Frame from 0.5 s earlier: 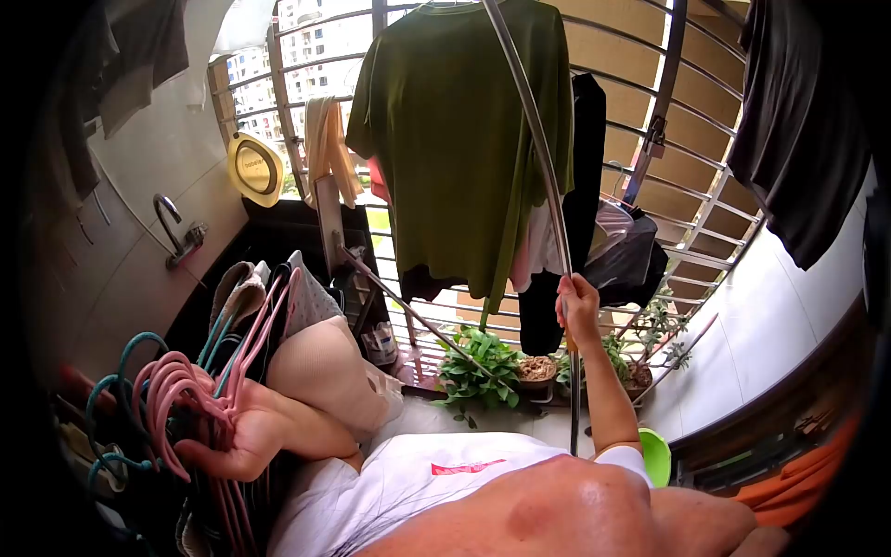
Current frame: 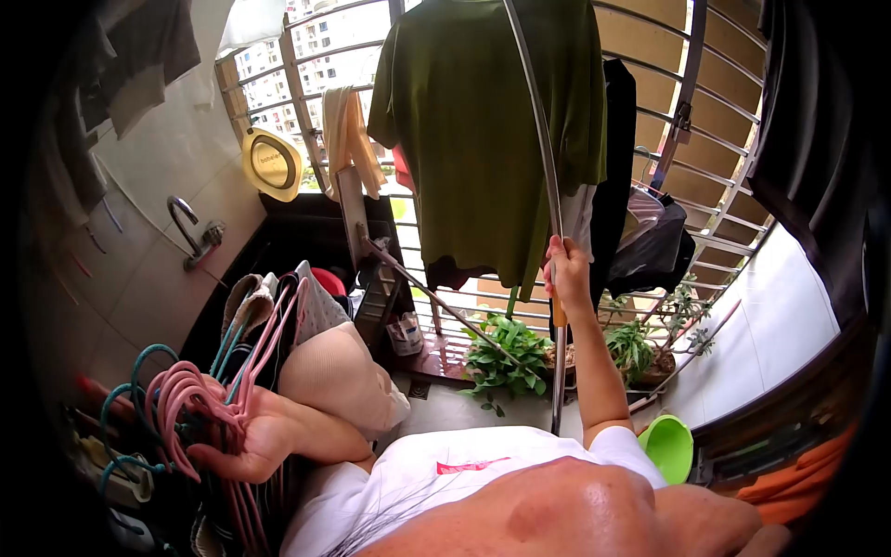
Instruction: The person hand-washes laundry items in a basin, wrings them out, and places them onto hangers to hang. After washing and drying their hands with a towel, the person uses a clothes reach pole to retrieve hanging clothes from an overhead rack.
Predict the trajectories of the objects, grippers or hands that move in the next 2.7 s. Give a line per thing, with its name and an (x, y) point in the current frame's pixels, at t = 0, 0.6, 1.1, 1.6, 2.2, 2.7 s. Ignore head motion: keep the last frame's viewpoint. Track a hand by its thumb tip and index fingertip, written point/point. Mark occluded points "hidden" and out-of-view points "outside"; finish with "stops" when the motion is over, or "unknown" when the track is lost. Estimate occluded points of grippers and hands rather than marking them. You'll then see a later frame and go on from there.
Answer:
olive green T-shirt on hanger: (480, 139) (511, 79) (730, 94) (813, 92) (796, 113) (796, 113)
metal clothes reach pole with orange grip: (551, 195) (591, 166) (783, 138) (830, 97) (718, 160) (521, 241)
bunch of pink and teal hangers with garments: (239, 383) (222, 373) (231, 370) (257, 380) (308, 387) (325, 406)
left hand: (204, 461)/(177, 434) (194, 454)/(170, 425) (211, 455)/(185, 422) (230, 478)/(200, 443) (252, 457)/(232, 437) (283, 467)/(262, 414)
right hand: (554, 236)/(550, 259) (589, 198)/(577, 221) (783, 112)/(767, 127) unknown

